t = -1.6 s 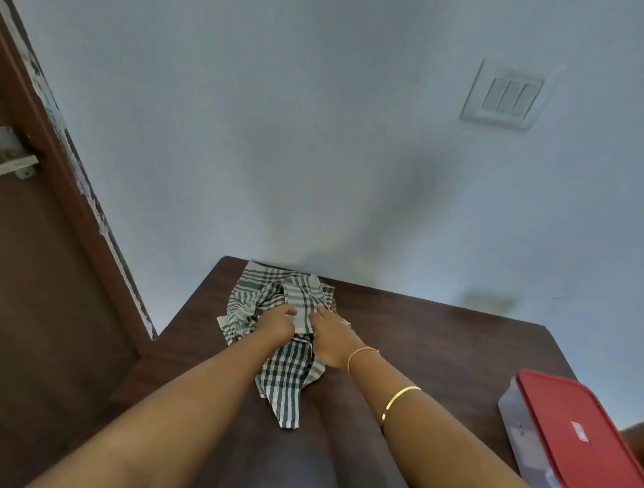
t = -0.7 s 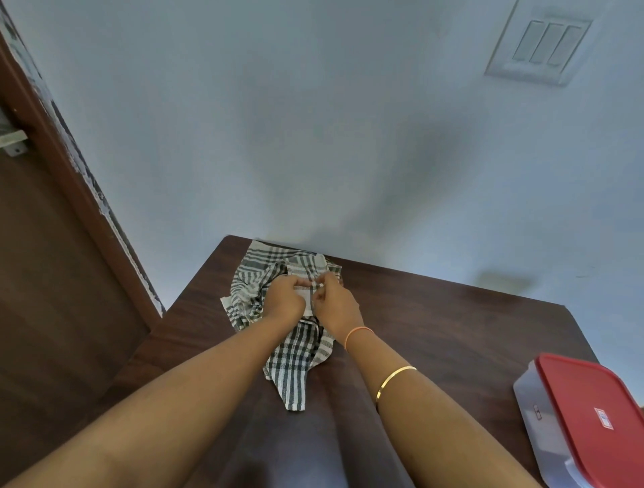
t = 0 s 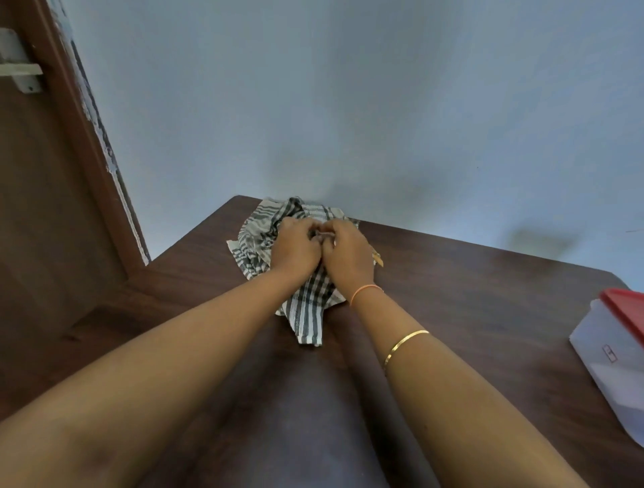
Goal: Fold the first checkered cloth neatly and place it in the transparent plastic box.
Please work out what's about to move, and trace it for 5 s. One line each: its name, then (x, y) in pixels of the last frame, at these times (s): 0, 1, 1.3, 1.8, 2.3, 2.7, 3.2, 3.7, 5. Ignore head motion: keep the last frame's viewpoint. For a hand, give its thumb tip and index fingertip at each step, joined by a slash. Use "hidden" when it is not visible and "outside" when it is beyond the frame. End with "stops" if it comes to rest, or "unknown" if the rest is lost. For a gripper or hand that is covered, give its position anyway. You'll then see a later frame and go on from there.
black-and-white checkered cloth: (310, 277) (385, 261) (386, 278) (369, 315) (379, 289) (391, 312) (387, 296) (386, 345) (382, 342)
left hand: (315, 234)/(325, 228) (324, 213)/(315, 214) (338, 183)/(334, 199) (432, 212)/(394, 204) (336, 232)/(311, 224) (310, 210)/(306, 218) (319, 104)/(338, 117) (363, 177)/(389, 180) (419, 183)/(434, 194)
right hand: (331, 236)/(323, 230) (566, 178)/(554, 155) (566, 194)/(552, 176) (439, 207)/(447, 228) (566, 186)/(560, 219) (589, 216)/(586, 240) (617, 109)/(613, 131) (435, 323)/(397, 279) (430, 201)/(439, 195)

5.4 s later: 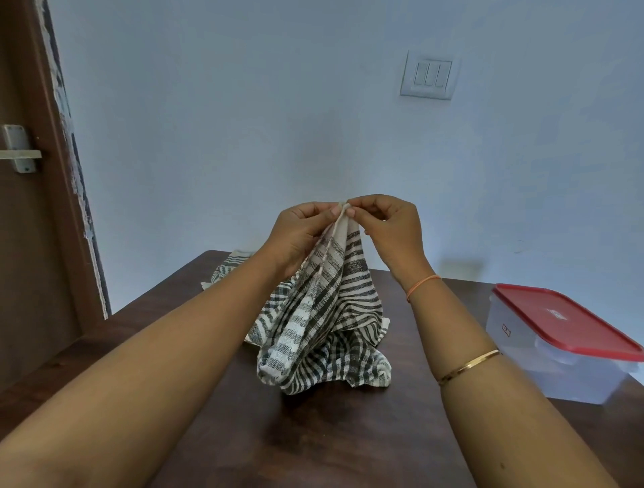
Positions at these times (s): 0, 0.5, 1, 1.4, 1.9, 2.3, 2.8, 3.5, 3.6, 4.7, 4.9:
black-and-white checkered cloth: (327, 317) (331, 318) (349, 304) (369, 290) (361, 301) (370, 304) (370, 300) (357, 226) (358, 215) (355, 251) (346, 255)
left hand: (340, 211)/(346, 211) (348, 219)/(353, 212) (349, 245)/(350, 246) (315, 233)/(314, 244) (300, 235)/(306, 234) (310, 259)/(320, 258) (313, 246)/(308, 249) (309, 112)/(307, 116) (318, 105)/(315, 104) (279, 114)/(282, 116) (276, 116)/(276, 120)
right hand: (347, 208)/(345, 203) (354, 207)/(348, 195) (404, 192)/(398, 186) (454, 190)/(449, 180) (451, 216)/(442, 205) (468, 218)/(463, 207) (475, 226)/(470, 216) (485, 137)/(487, 124) (483, 132)/(484, 118) (488, 149)/(482, 140) (470, 160)/(464, 155)

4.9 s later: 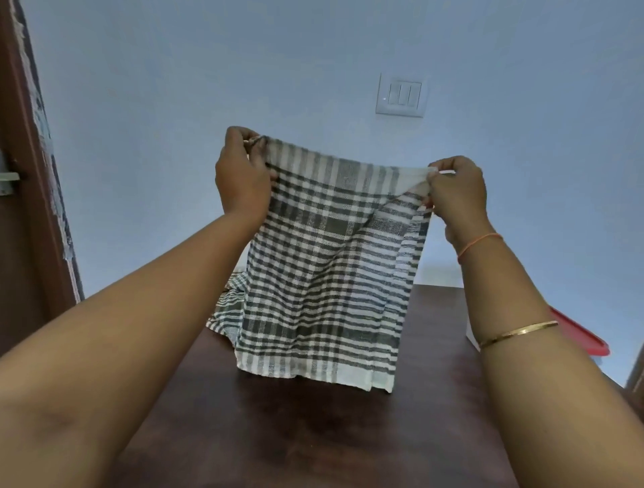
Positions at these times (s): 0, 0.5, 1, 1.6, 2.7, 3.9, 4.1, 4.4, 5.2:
black-and-white checkered cloth: (327, 267) (320, 268) (349, 257) (347, 269) (375, 350) (369, 375) (375, 377) (373, 375) (376, 372)
left hand: (256, 139)/(255, 142) (256, 144)/(256, 145) (249, 135)/(248, 140) (280, 157)/(278, 162) (297, 279)/(291, 288) (318, 317)/(313, 300) (361, 345)/(355, 340) (361, 351)/(350, 333) (305, 328)/(289, 319)
right hand: (437, 175)/(431, 171) (432, 186)/(424, 184) (454, 160)/(443, 142) (456, 177)/(453, 171) (473, 267)/(469, 261) (409, 320)/(424, 314) (373, 332)/(379, 319) (375, 339)/(383, 324) (284, 396)/(300, 378)

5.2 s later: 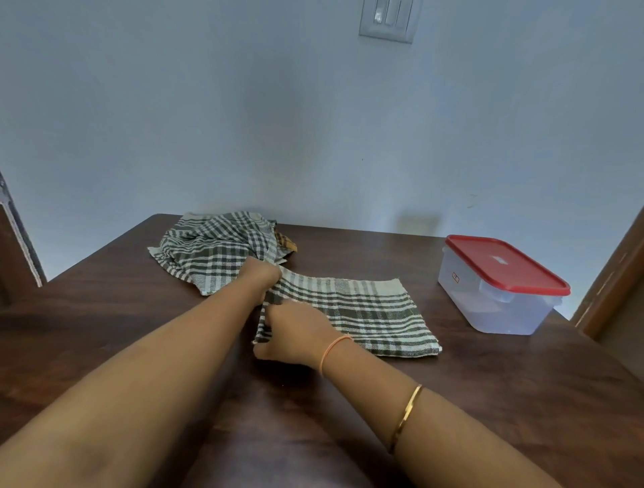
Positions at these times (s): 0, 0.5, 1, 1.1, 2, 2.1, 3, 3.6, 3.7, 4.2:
black-and-white checkered cloth: (350, 316) (352, 311) (377, 318) (387, 320) (397, 316) (389, 322) (377, 306) (368, 303) (369, 304) (373, 308)
left hand: (278, 275)/(262, 267) (315, 223)/(308, 221) (390, 253)/(377, 253) (400, 261)/(388, 260) (400, 290)/(391, 287) (416, 311)/(399, 305) (364, 311)/(352, 296) (344, 279)/(329, 275) (343, 278)/(329, 279) (364, 286)/(364, 283)
right hand: (255, 341)/(272, 323) (293, 299)/(286, 273) (411, 340)/(415, 335) (419, 345)/(424, 342) (418, 327)/(417, 314) (417, 345)/(412, 329) (395, 306)/(394, 311) (387, 279)/(408, 299) (386, 277)/(407, 300) (383, 282)/(396, 284)

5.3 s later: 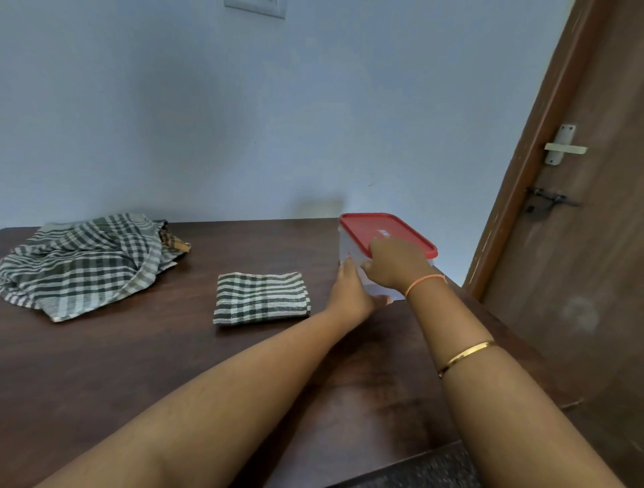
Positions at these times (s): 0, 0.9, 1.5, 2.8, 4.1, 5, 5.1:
black-and-white checkered cloth: (262, 298) (262, 298) (262, 298) (267, 298) (362, 189) (354, 292) (356, 295)
red plastic lid: (385, 233) (343, 221) (395, 244) (428, 276) stops
transparent plastic box: (374, 270) (347, 265) (356, 262) (351, 270) stops
left hand: (397, 298)/(354, 261) (366, 288)/(322, 259) (369, 294)/(325, 263) (241, 286)/(221, 264) (318, 234)/(307, 211) (333, 250)/(332, 254) (334, 249)/(333, 253)
right hand: (364, 255)/(374, 258) (342, 223)/(352, 229) (436, 227)/(429, 238) (266, 268)/(259, 268) (375, 182)/(377, 181) (339, 272)/(334, 249) (339, 274)/(339, 259)

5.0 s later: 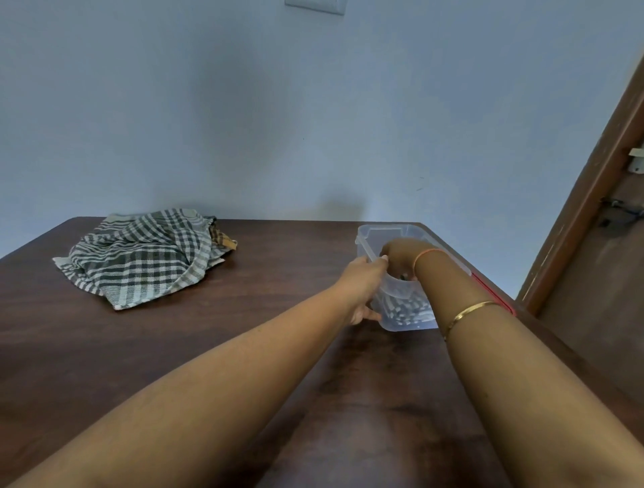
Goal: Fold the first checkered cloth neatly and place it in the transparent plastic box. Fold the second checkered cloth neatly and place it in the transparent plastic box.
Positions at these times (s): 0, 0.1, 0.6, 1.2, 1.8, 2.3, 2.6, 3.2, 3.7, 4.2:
black-and-white checkered cloth: (141, 257) (141, 257) (141, 257) (127, 252) (125, 250) (108, 246) (140, 243) (186, 165) (203, 189) (221, 190)
left hand: (386, 259)/(383, 262) (387, 258)/(383, 261) (353, 241)/(351, 246) (171, 284)/(179, 281) (177, 285)/(182, 286) (150, 262)/(162, 259) (122, 254)/(152, 233) (110, 166)/(101, 123) (80, 173)/(79, 142) (181, 153)/(131, 110)
right hand: (387, 281)/(382, 257) (387, 283)/(386, 267) (386, 229)/(392, 218) (196, 260)/(202, 253) (192, 285)/(177, 271) (193, 257)/(201, 257) (220, 229)/(225, 225) (261, 129)/(263, 130) (324, 161)/(320, 171) (267, 109)/(258, 81)

